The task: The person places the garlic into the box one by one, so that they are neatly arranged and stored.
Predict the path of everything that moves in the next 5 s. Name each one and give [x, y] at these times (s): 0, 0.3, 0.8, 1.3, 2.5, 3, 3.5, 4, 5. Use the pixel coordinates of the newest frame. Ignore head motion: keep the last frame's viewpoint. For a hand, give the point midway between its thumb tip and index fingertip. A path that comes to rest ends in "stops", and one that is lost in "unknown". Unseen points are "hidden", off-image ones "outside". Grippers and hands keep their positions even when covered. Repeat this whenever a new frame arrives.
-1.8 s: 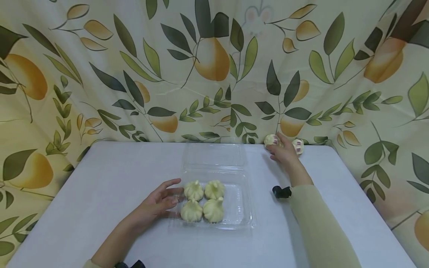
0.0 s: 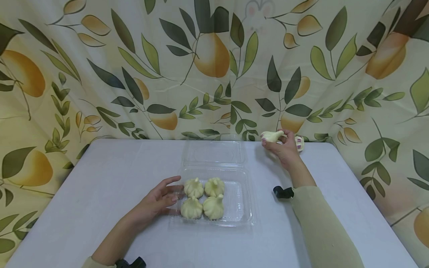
white garlic bulb: [270, 137] [267, 138] [263, 141] [259, 146] [252, 152] [248, 156] [244, 161] [240, 165] [236, 176]
right hand: [277, 137] [274, 136] [271, 142] [266, 145] [260, 151] [257, 156] [252, 161] [249, 166] [243, 176]

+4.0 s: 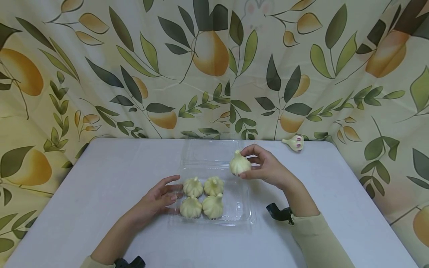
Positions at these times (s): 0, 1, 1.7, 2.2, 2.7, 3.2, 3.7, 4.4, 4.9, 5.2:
white garlic bulb: [239, 165] [235, 175] [232, 183] stops
right hand: [248, 165] [242, 176] [236, 185] [238, 186] [240, 181] [241, 177] [250, 169] [262, 156] [273, 148] [280, 144]

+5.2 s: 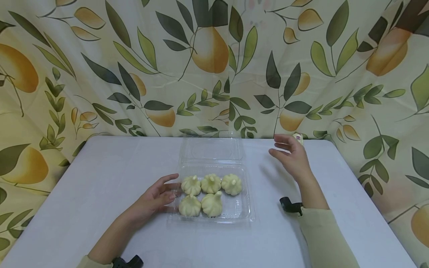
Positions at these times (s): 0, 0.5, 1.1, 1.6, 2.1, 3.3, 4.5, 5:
white garlic bulb: [298, 138] [298, 138] [298, 138] [294, 138] [284, 140] [258, 154] [250, 161] [243, 165]
right hand: [279, 143] [294, 135] [308, 132] [303, 132] [291, 139] [270, 148] [261, 156] [254, 161]

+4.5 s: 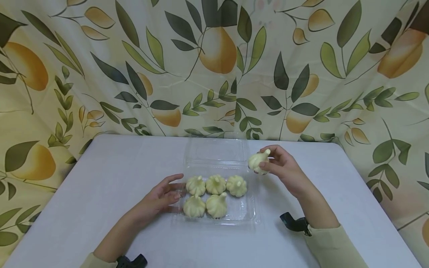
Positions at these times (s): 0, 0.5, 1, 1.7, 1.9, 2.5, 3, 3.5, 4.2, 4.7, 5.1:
white garlic bulb: [259, 163] [252, 167] [248, 171] [242, 179] [241, 181] [241, 186] [240, 203] [238, 207] stops
right hand: [267, 158] [260, 162] [256, 166] [250, 175] [248, 178] [246, 184] [246, 203] [244, 208] [246, 207] [256, 185] [265, 157]

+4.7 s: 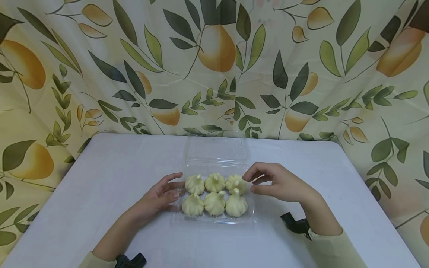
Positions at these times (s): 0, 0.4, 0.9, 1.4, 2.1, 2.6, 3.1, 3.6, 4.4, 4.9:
clear plastic clamshell box: [215, 187] [215, 187] [215, 187] [217, 189] [219, 191] [221, 190] [219, 184] [216, 181] [217, 180] [219, 178]
left hand: [188, 184] [188, 184] [188, 184] [188, 186] [189, 187] [190, 187] [184, 174] [186, 175] [189, 180] [192, 179]
right hand: [255, 183] [264, 156] [264, 152] [263, 155] [268, 152] [267, 157] [266, 166] [265, 171] [266, 162] [267, 187]

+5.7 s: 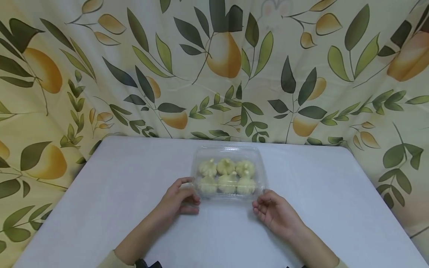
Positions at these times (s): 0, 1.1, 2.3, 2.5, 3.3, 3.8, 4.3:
left hand: [202, 184] [193, 199] [196, 197] [195, 198] [195, 199] stops
right hand: [270, 198] [268, 207] [270, 204] [268, 204] [265, 208] [269, 210] [268, 206]

